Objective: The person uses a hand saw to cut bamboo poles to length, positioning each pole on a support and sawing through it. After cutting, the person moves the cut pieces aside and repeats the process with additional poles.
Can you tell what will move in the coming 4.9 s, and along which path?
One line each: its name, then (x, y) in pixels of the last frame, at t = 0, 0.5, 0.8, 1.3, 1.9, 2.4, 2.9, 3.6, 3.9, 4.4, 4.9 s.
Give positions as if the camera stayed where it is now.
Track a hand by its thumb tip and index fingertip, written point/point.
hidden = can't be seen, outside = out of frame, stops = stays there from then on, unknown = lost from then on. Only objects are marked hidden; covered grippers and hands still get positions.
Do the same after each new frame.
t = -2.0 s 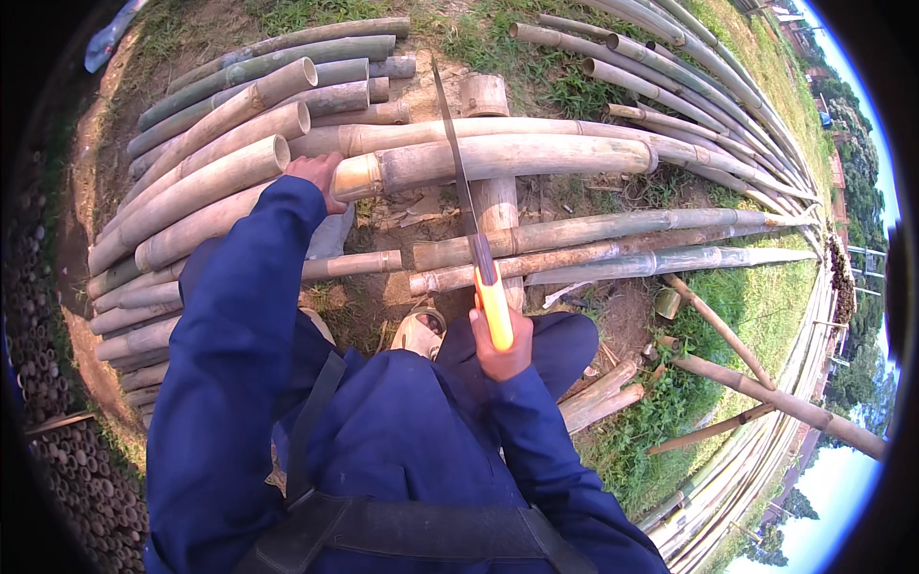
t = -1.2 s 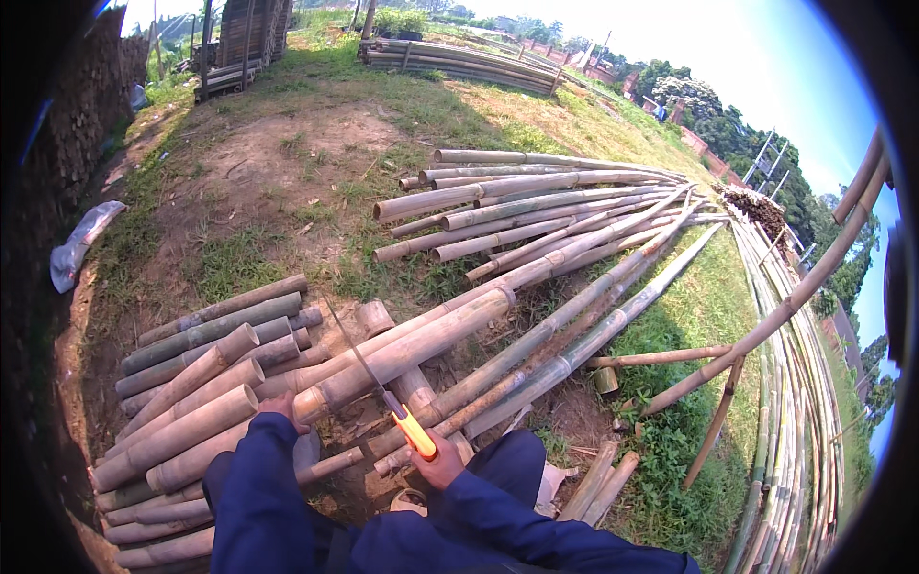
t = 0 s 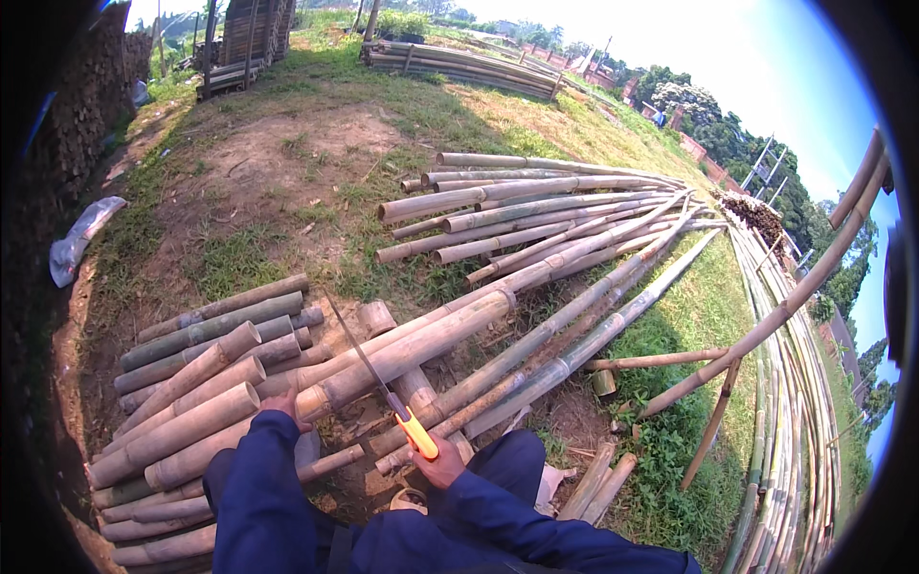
right hand: (413, 453)/(413, 440) (414, 452)/(414, 440) (401, 431)/(409, 423) (404, 441)/(408, 432) (403, 442)/(407, 432) (402, 441)/(407, 430) (401, 441)/(404, 425) (399, 442)/(404, 425) (407, 445)/(415, 443) (411, 443)/(412, 430) (415, 448)/(420, 448)

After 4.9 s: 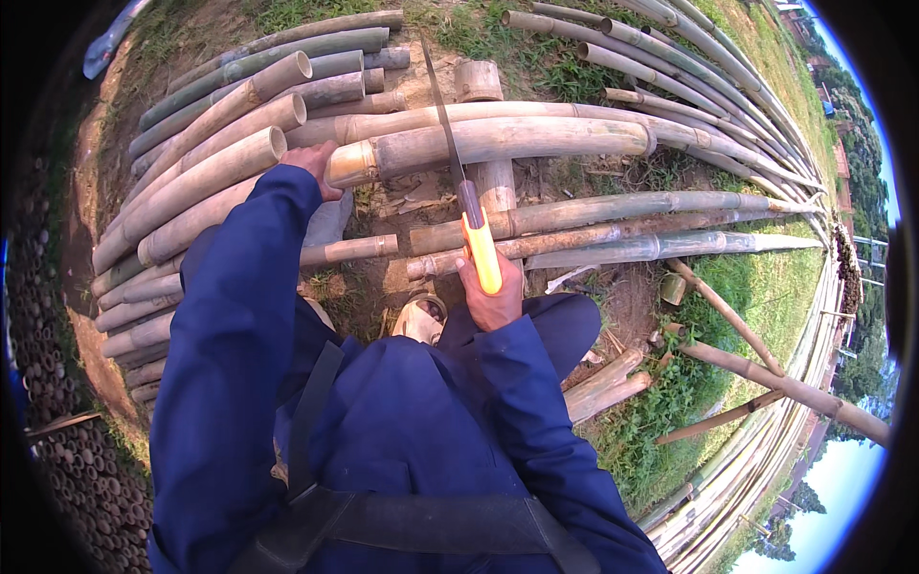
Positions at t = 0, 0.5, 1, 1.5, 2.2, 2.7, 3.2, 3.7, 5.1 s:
hand saw with orange handle: (465, 189) (466, 213) (463, 197) (480, 151) (450, 120) (450, 119) (485, 130) (478, 129) (497, 123)
thick pale bamboo pole: (388, 155) (382, 154) (381, 158) (378, 121) (358, 99) (370, 97) (401, 91) (396, 94) (389, 115)
left hand: (336, 193)/(329, 155) (335, 191)/(327, 153) (334, 197)/(327, 159) (336, 165)/(325, 120) (311, 134)/(313, 90) (323, 130)/(326, 86) (359, 120)/(352, 82) (355, 120)/(354, 77) (360, 166)/(345, 155)
right hand: (463, 266)/(468, 268) (462, 289)/(467, 281) (455, 269)/(462, 258) (483, 231)/(488, 228) (444, 195)/(450, 192) (446, 186)/(451, 178) (473, 203)/(482, 210) (465, 193)/(470, 186) (494, 182)/(499, 187)

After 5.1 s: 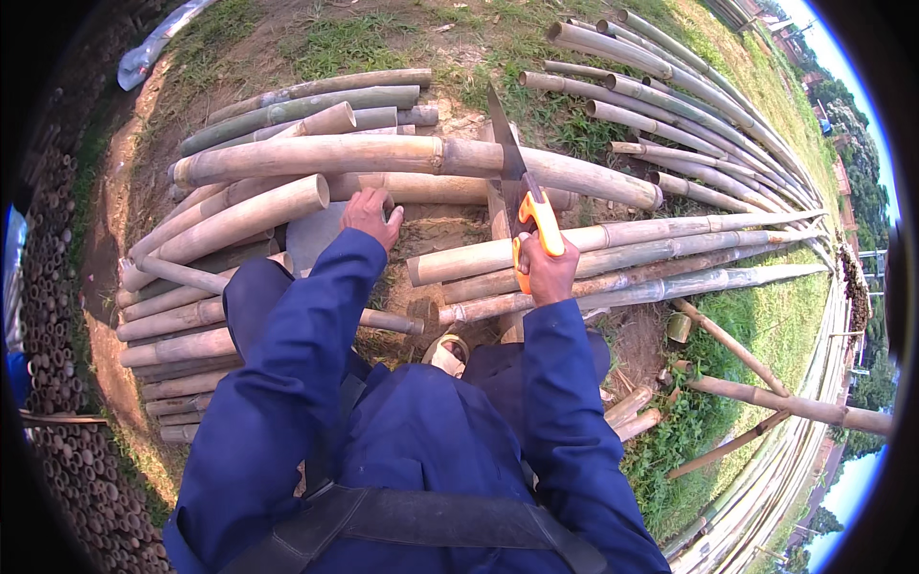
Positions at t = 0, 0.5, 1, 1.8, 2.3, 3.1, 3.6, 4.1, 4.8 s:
hand saw with orange handle: (526, 184) (527, 201) (524, 197) (527, 194) (524, 199) (526, 201) (522, 202) (503, 198) (521, 280)
thick pale bamboo pole: (445, 156) (445, 156) (445, 156) (445, 156) (445, 156) (445, 156) (438, 178) (421, 179) (422, 178)
short tan bamboo tube: (280, 136) (280, 136) (280, 136) (243, 165) (193, 189) (199, 183) stops
short tan bamboo tube: (194, 215) (194, 215) (194, 215) (194, 215) (194, 215) (206, 200) (220, 194) stops
short wide tan bamboo tube: (230, 224) (230, 224) (189, 272) (190, 261) stops
left hand: (402, 214)/(388, 204) (337, 218)/(328, 209) (315, 259)/(308, 259) (375, 123)/(359, 130) (293, 136)/(284, 142) (316, 169)/(303, 168) (401, 208)/(398, 162) (382, 204)/(381, 164) (380, 205)/(378, 168)
right hand: (522, 235)/(527, 240) (535, 241)/(539, 254) (539, 238)/(543, 248) (544, 247)/(549, 254) (537, 253)/(541, 262) (537, 255)/(541, 266) (520, 264)/(524, 272) (502, 261)/(506, 259) (523, 352)/(528, 337)

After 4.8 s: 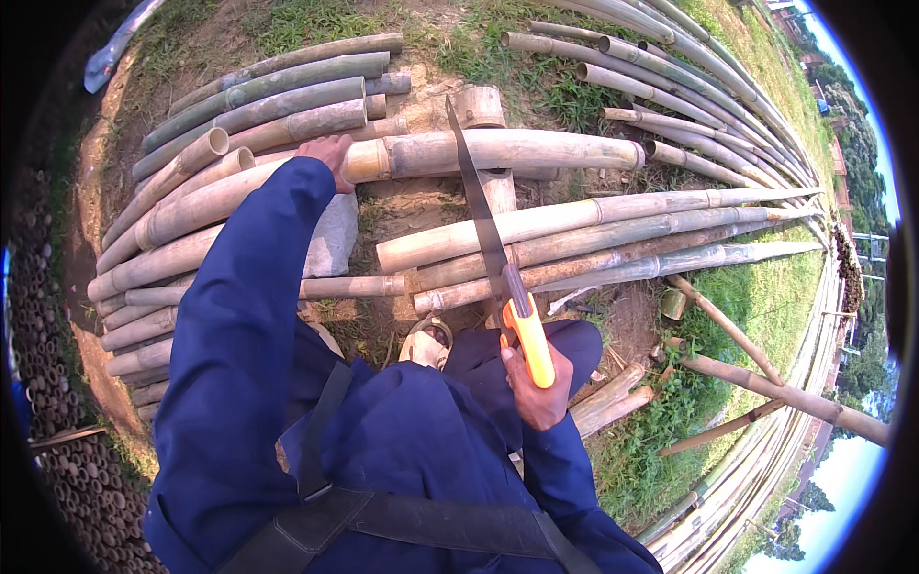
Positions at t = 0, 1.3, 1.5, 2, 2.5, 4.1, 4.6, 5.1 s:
hand saw with orange handle: (503, 270) (477, 174) (503, 263) (506, 268) (505, 254) (486, 209) (512, 271) (512, 271)
right hand: (505, 350)/(510, 333) (476, 234)/(482, 239) (510, 343)/(514, 321) (514, 337)/(515, 330) (510, 319)/(511, 304) (496, 266)/(499, 273) (523, 343)/(526, 323) (520, 348)/(524, 331)

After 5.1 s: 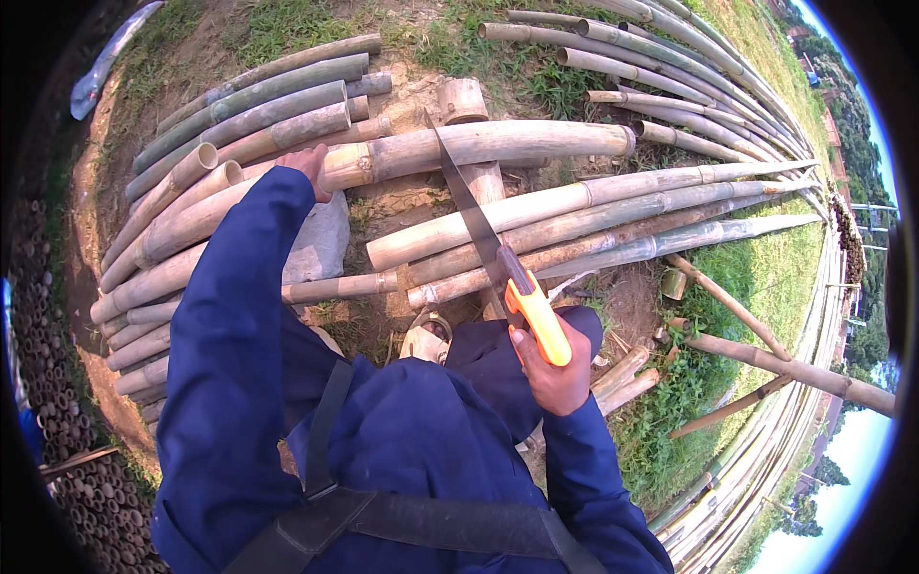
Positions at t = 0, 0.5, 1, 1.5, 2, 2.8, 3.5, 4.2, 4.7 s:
hand saw with orange handle: (500, 255) (505, 279) (503, 272) (501, 265) (491, 246) (498, 261) (501, 248) stops
right hand: (513, 333)/(516, 316) (518, 358)/(522, 341) (512, 337)/(513, 317) (509, 323)/(512, 299) (503, 301)/(502, 286) (510, 318)/(509, 299) (514, 321)/(518, 303) (520, 328)/(523, 307) (520, 334)/(523, 315)

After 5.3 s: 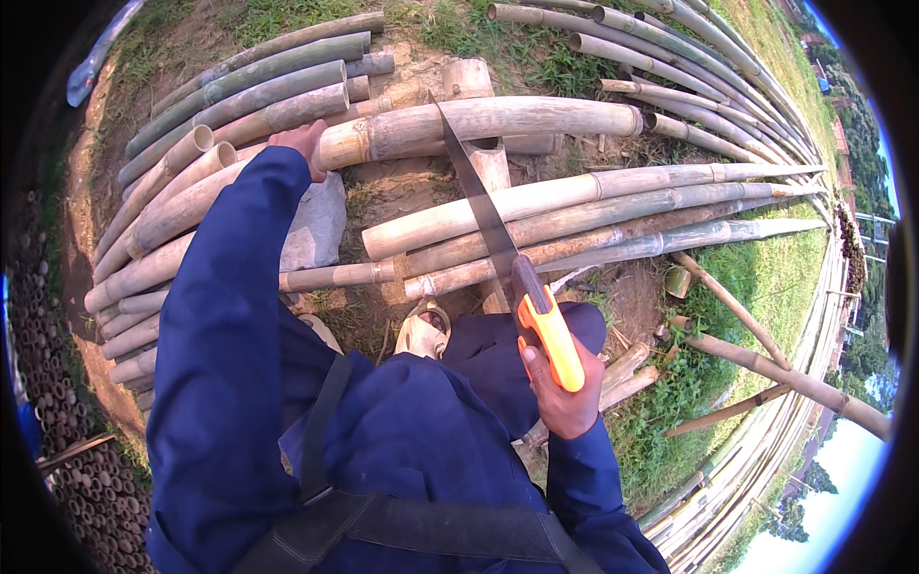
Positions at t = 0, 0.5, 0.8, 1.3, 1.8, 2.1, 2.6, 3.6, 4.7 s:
hand saw with orange handle: (511, 264) (508, 245) (475, 151) (479, 152) (480, 159) (517, 278) (515, 272) (489, 198) (529, 289)
thick pale bamboo pole: (370, 138) (372, 135) (380, 130) (385, 132) (388, 130) (374, 134) (374, 134) (382, 131) (371, 129)
right hand: (527, 351)/(533, 331) (514, 318)/(517, 297) (489, 226)/(494, 231) (489, 225)/(493, 221) (487, 236)/(491, 234) (527, 343)/(530, 316) (528, 336)/(530, 312) (501, 272)/(507, 263) (536, 366)/(541, 347)

